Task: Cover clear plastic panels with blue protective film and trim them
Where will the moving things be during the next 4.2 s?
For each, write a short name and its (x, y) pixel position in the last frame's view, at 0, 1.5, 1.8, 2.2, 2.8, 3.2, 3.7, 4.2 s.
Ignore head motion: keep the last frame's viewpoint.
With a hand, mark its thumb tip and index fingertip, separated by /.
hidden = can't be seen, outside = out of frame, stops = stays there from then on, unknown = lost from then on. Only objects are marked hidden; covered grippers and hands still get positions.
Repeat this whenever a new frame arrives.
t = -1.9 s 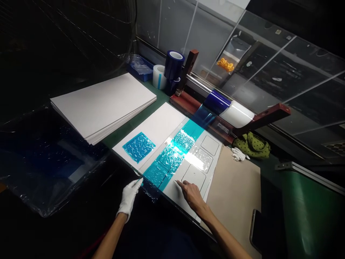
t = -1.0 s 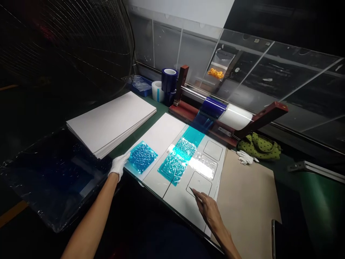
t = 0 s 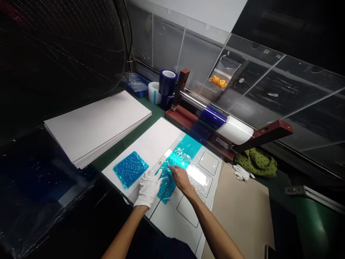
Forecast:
slim utility knife: (171, 168) (174, 202) (171, 203) (181, 205) (186, 204) (195, 203) (208, 203) (220, 215)
panel covered in blue film: (166, 183) (166, 183) (164, 182) (154, 190) (130, 170) (134, 170) stops
left hand: (161, 178)/(160, 171) (154, 196)/(154, 200) (154, 193)/(156, 192) (149, 196)/(144, 198) (124, 172)/(121, 173) (122, 175)/(117, 171) (198, 203)/(206, 181) (195, 186)/(203, 186)
right hand: (174, 170)/(168, 168) (179, 209)/(177, 207) (173, 210)/(175, 207) (183, 214)/(186, 212) (188, 212)/(190, 211) (199, 210)/(198, 209) (214, 209)/(212, 210) (222, 220)/(222, 217)

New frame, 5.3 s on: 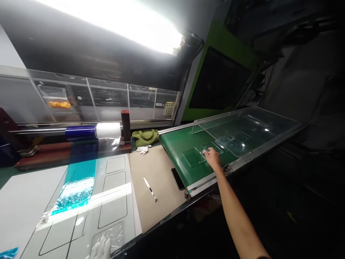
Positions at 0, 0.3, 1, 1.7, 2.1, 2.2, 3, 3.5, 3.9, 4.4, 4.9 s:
clear plastic panel: (108, 229) (107, 244) stops
clear plastic panel: (193, 157) (187, 156) hidden hidden hidden hidden hidden hidden hidden outside outside
clear plastic panel: (216, 149) (211, 146) (240, 82) (322, 141) (287, 239) outside (342, 233) outside hidden outside outside
clear S-shaped plastic sprue: (205, 152) (196, 149) (221, 77) hidden hidden hidden hidden hidden hidden outside outside
right hand: (205, 152)/(205, 150) (196, 145)/(194, 149) unknown

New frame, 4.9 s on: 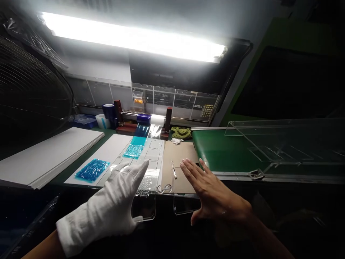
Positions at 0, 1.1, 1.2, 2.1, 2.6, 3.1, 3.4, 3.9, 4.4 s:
slim utility knife: (174, 170) (174, 170) (174, 170) (174, 170) (174, 170) (170, 170) (156, 184) (162, 220) (166, 230)
clear plastic panel: (143, 201) (135, 197) (137, 196) (133, 177) (132, 176) (131, 174) (136, 187) (147, 225) (155, 230)
clear plastic panel: (186, 198) (175, 192) (175, 193) (169, 160) (170, 152) stops
clear S-shaped plastic sprue: (164, 189) (154, 190) (155, 190) hidden hidden hidden hidden hidden hidden
left hand: (141, 210)/(147, 162) (132, 222)/(145, 173) (140, 222)/(144, 173) (137, 187)/(127, 165) unknown
right hand: (190, 225)/(180, 165) (175, 215)/(167, 165) (175, 219)/(168, 168) (165, 167)/(172, 147) (167, 153)/(172, 145) (168, 160)/(167, 164) (154, 178)/(152, 188) outside/(161, 208) outside/(156, 228)

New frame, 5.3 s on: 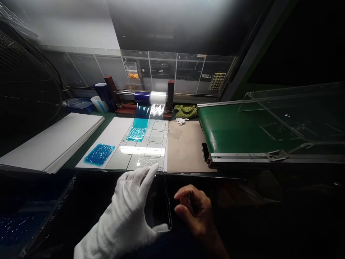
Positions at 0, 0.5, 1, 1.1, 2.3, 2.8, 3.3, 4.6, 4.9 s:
slim utility knife: (178, 199) (188, 192) (191, 167) (187, 162) (191, 157) stops
clear plastic panel: (160, 201) (159, 197) (125, 183) (120, 196) (150, 145) (152, 151) stops
clear plastic panel: (175, 132) (175, 132) (175, 132) (175, 132) (175, 132) (175, 132) (175, 132) (173, 177) (176, 193)
clear S-shaped plastic sprue: hidden hidden hidden hidden hidden hidden hidden (175, 160) (181, 175)
left hand: (164, 218)/(157, 167) (162, 207)/(155, 161) (137, 194)/(122, 159) (104, 180)/(133, 168) (128, 166)/(152, 168) (134, 175)/(148, 174) (136, 172)/(145, 172) (168, 177)/(153, 148) (174, 193)/(177, 164)
right hand: (175, 208)/(176, 203) (180, 191)/(184, 202) (190, 170)/(185, 165) (190, 164)/(184, 160) (147, 158)/(148, 139) (150, 152)/(149, 139) (152, 147)/(152, 136) (179, 152)/(175, 156) (189, 166)/(180, 172)

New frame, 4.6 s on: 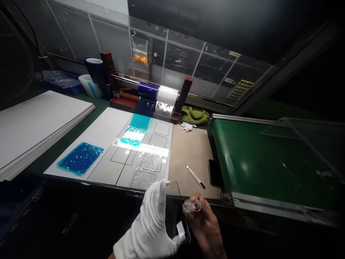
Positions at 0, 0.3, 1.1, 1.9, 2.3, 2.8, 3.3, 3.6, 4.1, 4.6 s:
slim utility knife: (195, 176) (195, 176) (195, 176) (195, 176) (195, 176) (195, 176) (191, 173) outside outside outside
clear plastic panel: (177, 211) (178, 235) (181, 241) (181, 244) (146, 234) (131, 235) (112, 237) outside outside outside
clear S-shaped plastic sprue: (191, 206) (200, 237) outside (228, 243) hidden hidden hidden hidden hidden hidden
left hand: (178, 229)/(162, 186) outside/(196, 218) outside/(205, 240) outside/(199, 239) (160, 258)/(158, 214) unknown
right hand: (200, 196)/(191, 197) (215, 227)/(197, 226) (219, 249)/(205, 258) (233, 242)/(223, 235) (298, 248)/(296, 244) (196, 201)/(194, 201) (193, 175)/(189, 174) outside outside outside

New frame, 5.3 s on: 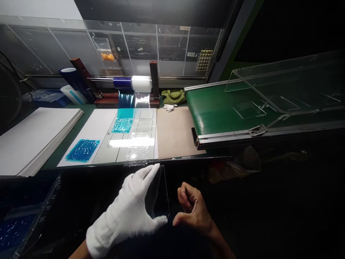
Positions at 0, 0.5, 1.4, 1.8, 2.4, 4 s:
slim utility knife: (181, 193) (178, 142) (180, 145) stops
panel covered in blue film: (122, 125) (122, 125) (122, 125) (122, 125) (122, 125) (115, 130)
clear plastic panel: (159, 193) (136, 187) (135, 145) (137, 120) (138, 122) (131, 118)
roll of blue protective film: (122, 83) (122, 83) (122, 83) (122, 83) (122, 83) (115, 78)
left hand: (163, 216)/(158, 165) (146, 187)/(131, 164) (138, 144)/(119, 134) (128, 156)/(102, 148) (127, 154)/(105, 148) unknown
right hand: (169, 223)/(187, 204) (180, 146)/(175, 143) (138, 157)/(140, 135) (144, 134)/(143, 117) (145, 129)/(142, 114) (121, 125)/(126, 129)

